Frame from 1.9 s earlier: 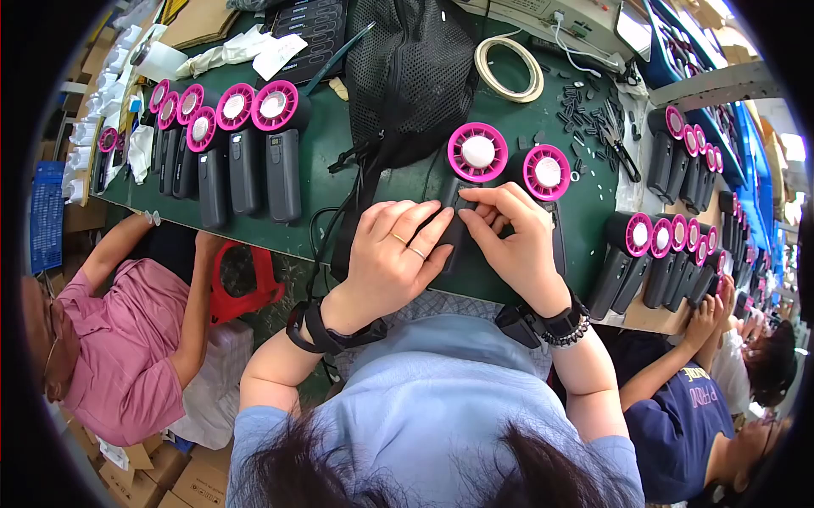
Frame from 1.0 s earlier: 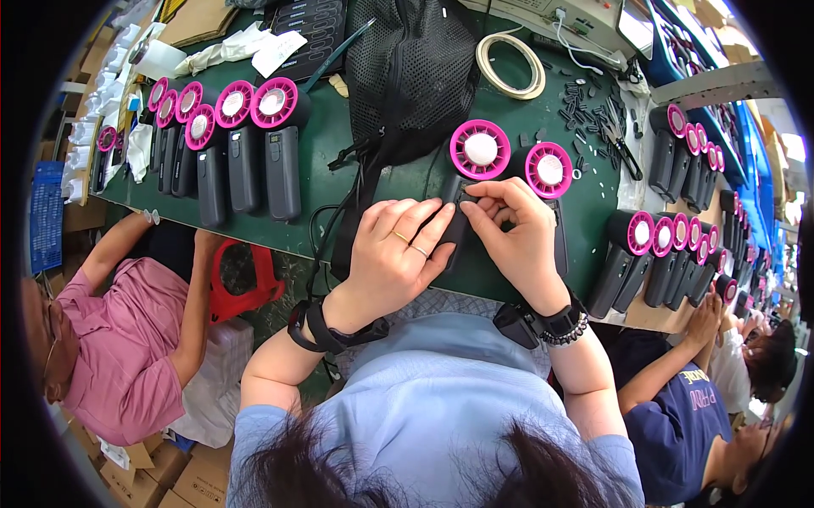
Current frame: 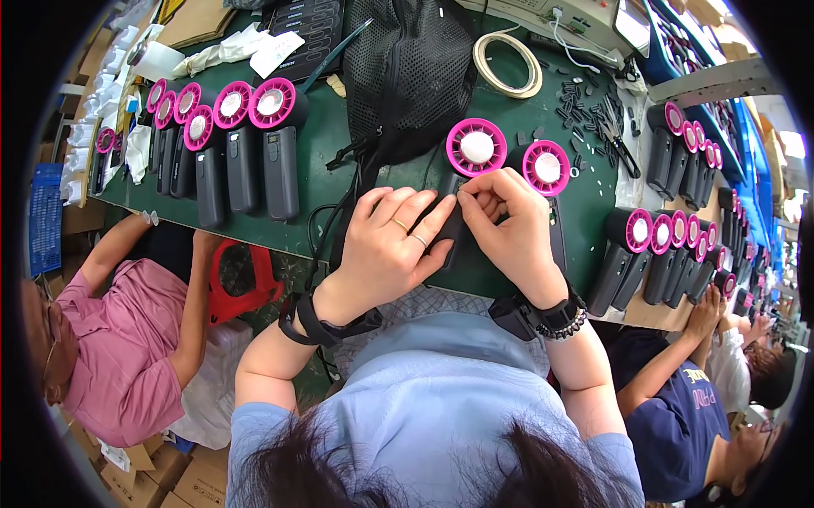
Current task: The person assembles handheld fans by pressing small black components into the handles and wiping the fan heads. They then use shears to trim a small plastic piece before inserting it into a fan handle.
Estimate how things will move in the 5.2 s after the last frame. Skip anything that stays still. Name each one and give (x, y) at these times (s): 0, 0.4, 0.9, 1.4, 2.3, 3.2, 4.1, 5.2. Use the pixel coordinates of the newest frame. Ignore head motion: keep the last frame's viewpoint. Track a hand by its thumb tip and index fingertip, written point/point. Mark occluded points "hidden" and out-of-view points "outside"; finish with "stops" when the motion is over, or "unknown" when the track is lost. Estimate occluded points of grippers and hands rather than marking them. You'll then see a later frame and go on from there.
left hand: (440, 243)/(449, 200) (437, 240)/(447, 200) (434, 241)/(446, 202) (436, 243)/(448, 205) (447, 244)/(462, 209) (437, 245)/(455, 210) (411, 248)/(418, 216) (227, 200)/(198, 176)
right hand: (465, 195)/(469, 191) (471, 208)/(464, 195) (479, 224)/(469, 198) (481, 225)/(471, 195) (500, 224)/(486, 197) (480, 237)/(473, 209) (473, 229)/(462, 193) (614, 211)/(616, 180)

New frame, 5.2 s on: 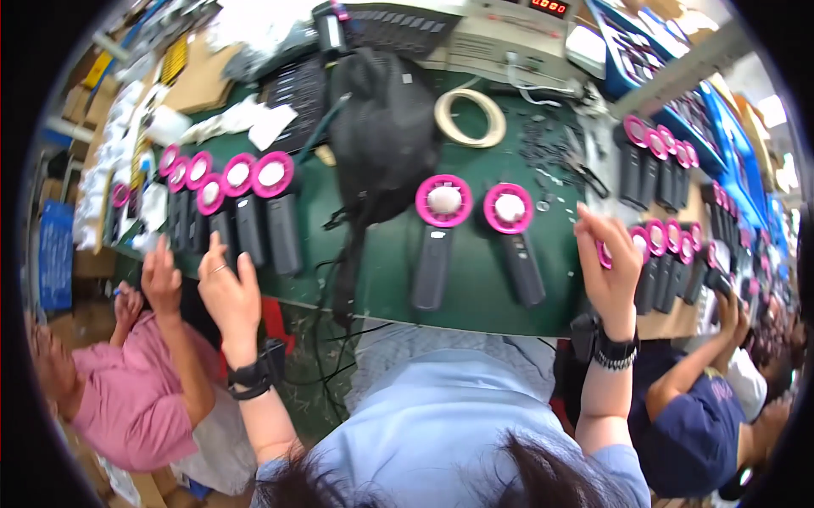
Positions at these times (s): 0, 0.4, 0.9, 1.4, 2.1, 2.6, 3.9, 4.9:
small black plastic insert: hidden hidden hidden hidden hidden hidden (497, 292) (505, 250)
left hand: (240, 257)/(213, 234) (251, 258)/(225, 235) (278, 254)/(256, 238) (273, 251)/(253, 235) (423, 297)/(419, 286) (457, 312)/(468, 298) (495, 297)/(488, 287) (476, 309)/(488, 293)
right hand: (582, 235)/(578, 208) (552, 194)/(544, 177) (548, 181)/(544, 171) (564, 178)/(549, 158) (543, 299)/(539, 263) (525, 304)/(521, 276) (501, 302)/(500, 283) (511, 254)/(512, 249)

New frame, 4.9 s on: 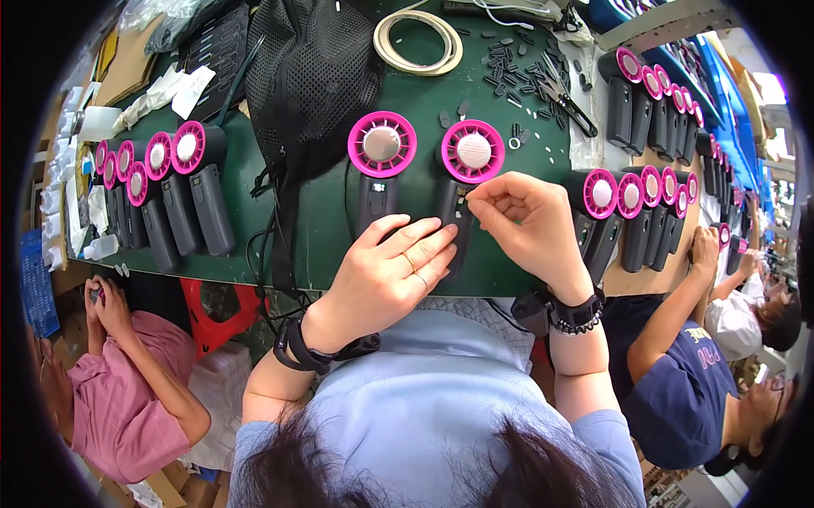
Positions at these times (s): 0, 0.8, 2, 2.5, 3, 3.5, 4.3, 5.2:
left hand: (435, 269)/(447, 250) (436, 269)/(449, 248) (439, 268)/(453, 241) (440, 268)/(453, 239) (434, 267)/(445, 239) (437, 266)/(445, 244) (434, 265)/(455, 236) (438, 260)/(450, 233)
right hand: (472, 202)/(474, 196) (471, 209)/(465, 196) (477, 227)/(467, 197) (479, 227)/(467, 198) (491, 245)/(482, 218) (493, 245)/(484, 220) (491, 238)/(485, 215) (469, 229)/(463, 197)

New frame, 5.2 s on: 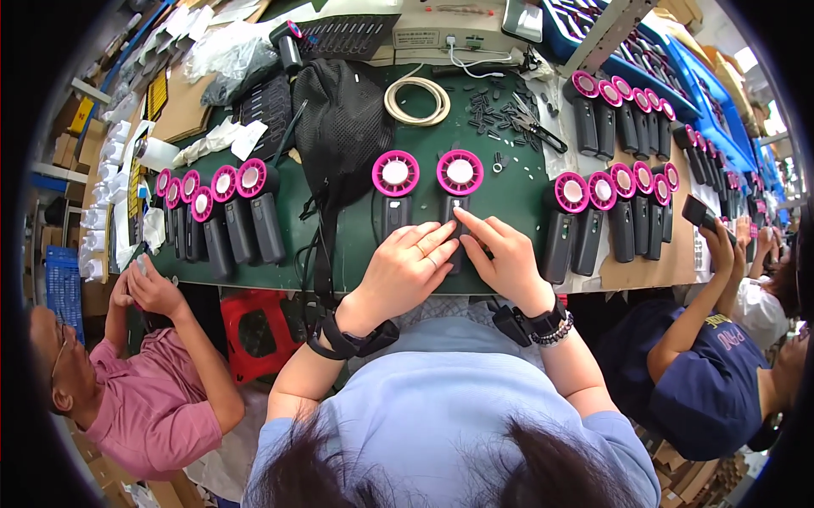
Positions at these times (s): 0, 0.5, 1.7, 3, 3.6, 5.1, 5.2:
black handheld fan with pink head: (457, 206) (457, 206) (464, 201) (439, 202) stops
left hand: (445, 265)/(452, 242) (444, 268)/(450, 246) (425, 214)/(424, 209) (429, 230)/(428, 238) (455, 184)/(481, 190) (464, 65)/(467, 96) (467, 66)/(470, 97)
right hand: (467, 238)/(458, 211) (466, 235)/(457, 206) (456, 239)/(492, 205) (470, 234)/(469, 216) (534, 225)/(529, 213) (482, 132)/(481, 115) (474, 127)/(474, 115)

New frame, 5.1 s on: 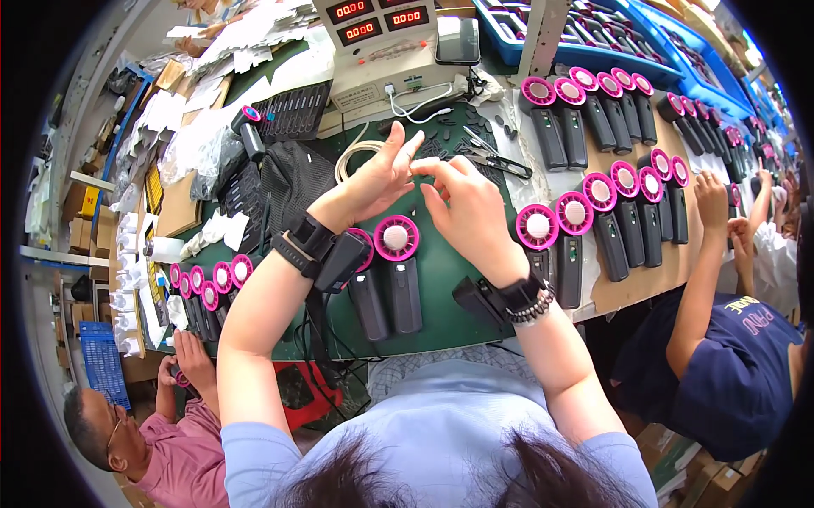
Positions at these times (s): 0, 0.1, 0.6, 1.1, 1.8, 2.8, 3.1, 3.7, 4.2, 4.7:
left hand: (396, 122)/(421, 141) (398, 122)/(425, 142) (378, 112)/(403, 121) (348, 287)/(338, 266) (384, 324)/(377, 306) (420, 333)/(417, 307) (438, 316)/(439, 292) (486, 292)/(489, 283) (473, 297)/(472, 294) (448, 309)/(440, 303)
right hand: (430, 188)/(424, 170) (424, 182)/(420, 170) (426, 183)/(430, 177) (439, 182)/(443, 181) (438, 190)/(446, 183) (477, 245)/(469, 213) (507, 263)/(490, 253) (508, 310)/(498, 285) (547, 301)/(554, 277) (525, 289)/(556, 268)

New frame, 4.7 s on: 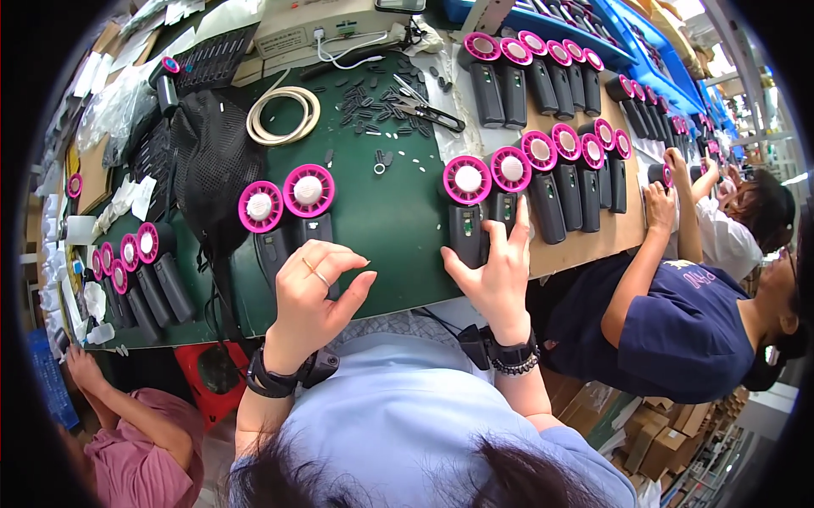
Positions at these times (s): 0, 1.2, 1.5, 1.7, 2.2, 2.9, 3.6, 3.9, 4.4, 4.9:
black handheld fan with pink head: (466, 217) (385, 240) stops
black handheld fan with pink head: (505, 203) (421, 223) stops
small black plastic insert: hidden hidden hidden hidden hidden (412, 184) (377, 247) (373, 246) (373, 246) hidden
left hand: (369, 271)/(360, 264) (386, 282)/(374, 238) (388, 281)/(377, 237) (384, 291)/(377, 250) (382, 284)/(380, 246) (411, 312)/(410, 280) (396, 335)/(391, 303) (395, 333)/(391, 302) (385, 327)/(378, 294) (381, 314)/(368, 278)
right hand: (452, 249)/(487, 227) (442, 174)/(435, 155) (405, 155)/(396, 142) (394, 176)/(392, 163) (398, 147)/(400, 139) (429, 184)/(424, 179) (387, 244)/(385, 236) (383, 244)/(379, 237) (390, 252)/(376, 239) (404, 263)/(382, 241)

